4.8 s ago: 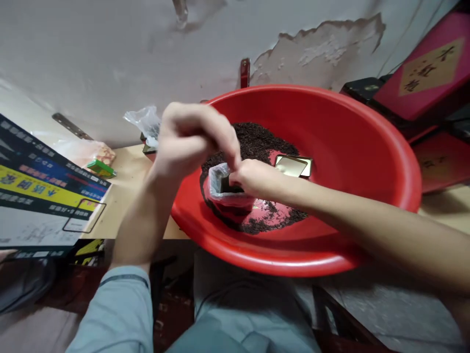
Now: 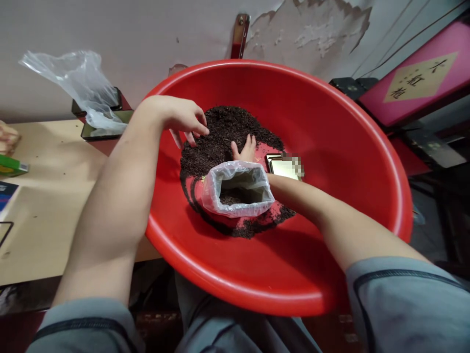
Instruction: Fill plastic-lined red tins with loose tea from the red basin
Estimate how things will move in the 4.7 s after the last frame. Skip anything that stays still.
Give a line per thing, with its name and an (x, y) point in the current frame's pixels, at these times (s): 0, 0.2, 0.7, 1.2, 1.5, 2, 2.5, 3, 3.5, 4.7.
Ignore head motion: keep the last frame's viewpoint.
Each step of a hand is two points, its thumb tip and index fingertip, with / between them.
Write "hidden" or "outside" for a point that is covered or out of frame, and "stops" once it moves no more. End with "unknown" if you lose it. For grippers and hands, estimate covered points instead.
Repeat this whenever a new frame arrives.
handful of dark tea leaves: hidden hidden hidden (237, 132) (246, 125) (232, 176) hidden hidden hidden hidden
left hand: (212, 137)/(208, 132) (210, 139)/(206, 133) (208, 144)/(202, 135) (203, 145)/(199, 135) (203, 148)/(196, 140) (211, 154)/(206, 129) (218, 161)/(194, 145) (215, 152)/(203, 134) (205, 148)/(203, 133) (231, 188)/(239, 186)
right hand: (236, 151)/(246, 134) (223, 144)/(234, 132) (229, 142)/(228, 136) (228, 126)/(231, 128) (227, 112)/(232, 119) (218, 187)/(210, 182) (210, 200)/(209, 195) (212, 196)/(214, 197) (223, 196)/(213, 191) (260, 124)/(253, 138)

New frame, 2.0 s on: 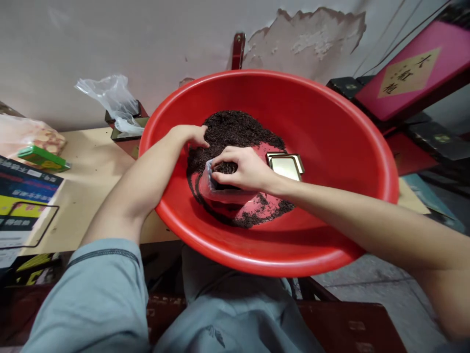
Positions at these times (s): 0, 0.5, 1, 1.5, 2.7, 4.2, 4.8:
left hand: (213, 153)/(210, 132) (220, 160)/(199, 146) (219, 153)/(208, 137) (210, 149)/(208, 136) (228, 180)/(236, 179) (240, 163)/(241, 168) (220, 126)/(220, 131)
right hand: (213, 176)/(207, 173) (207, 188)/(209, 186) (209, 185)/(213, 188) (218, 184)/(211, 182) (246, 124)/(244, 136) (239, 167)/(234, 148) unknown

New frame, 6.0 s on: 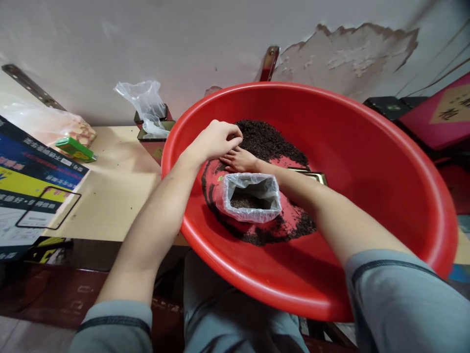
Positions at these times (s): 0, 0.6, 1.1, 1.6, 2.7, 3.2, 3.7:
left hand: (237, 139)/(240, 141) (235, 143)/(239, 145) (235, 146)/(241, 147) (230, 147)/(235, 148) (223, 169)/(219, 168) (224, 175)/(219, 170) (223, 170)/(219, 168)
right hand: (224, 168)/(217, 161) (236, 160)/(240, 140) (242, 158)/(245, 148) (247, 149)/(247, 145) (235, 199)/(231, 201) (233, 194)/(231, 202) (236, 197)/(232, 201)

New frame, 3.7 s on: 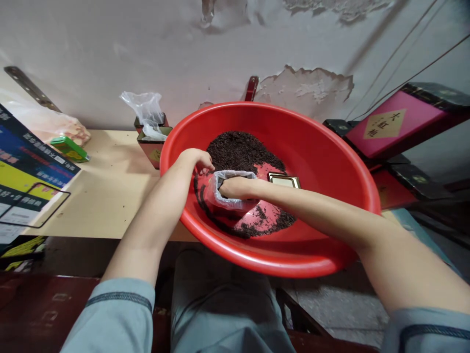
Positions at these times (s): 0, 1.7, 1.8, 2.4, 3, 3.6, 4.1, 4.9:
handful of dark tea leaves: hidden hidden hidden hidden hidden hidden (236, 142) (232, 194)
left hand: (214, 171)/(210, 171) (216, 174)/(213, 170) (215, 175)/(215, 170) (216, 173)/(215, 166) (219, 172)/(218, 165) (216, 174)/(216, 166) (216, 174)/(217, 170) (216, 176)/(215, 171)
right hand: (225, 194)/(221, 199) (243, 196)/(236, 203) (240, 191)/(234, 194) (222, 164)/(228, 144) (224, 164)/(229, 153) (229, 162)/(227, 154) (234, 147)/(231, 141) (230, 199)/(222, 194)

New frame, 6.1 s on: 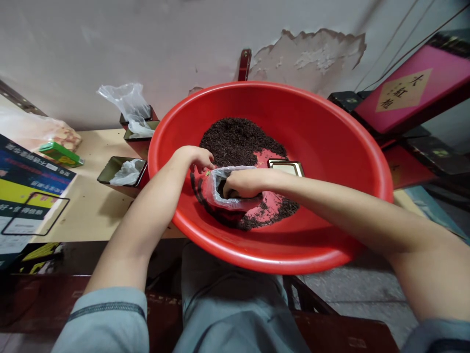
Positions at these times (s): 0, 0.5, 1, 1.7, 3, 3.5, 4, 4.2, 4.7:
handful of dark tea leaves: hidden hidden hidden (229, 151) (231, 186) hidden hidden hidden hidden
right hand: (235, 192)/(225, 202) (233, 130)/(241, 124) (224, 164)/(237, 143) (227, 154)/(226, 146) (227, 193)/(220, 187) (225, 190)/(223, 191) (233, 188)/(232, 196) (228, 191)/(227, 198) (220, 178)/(226, 181)

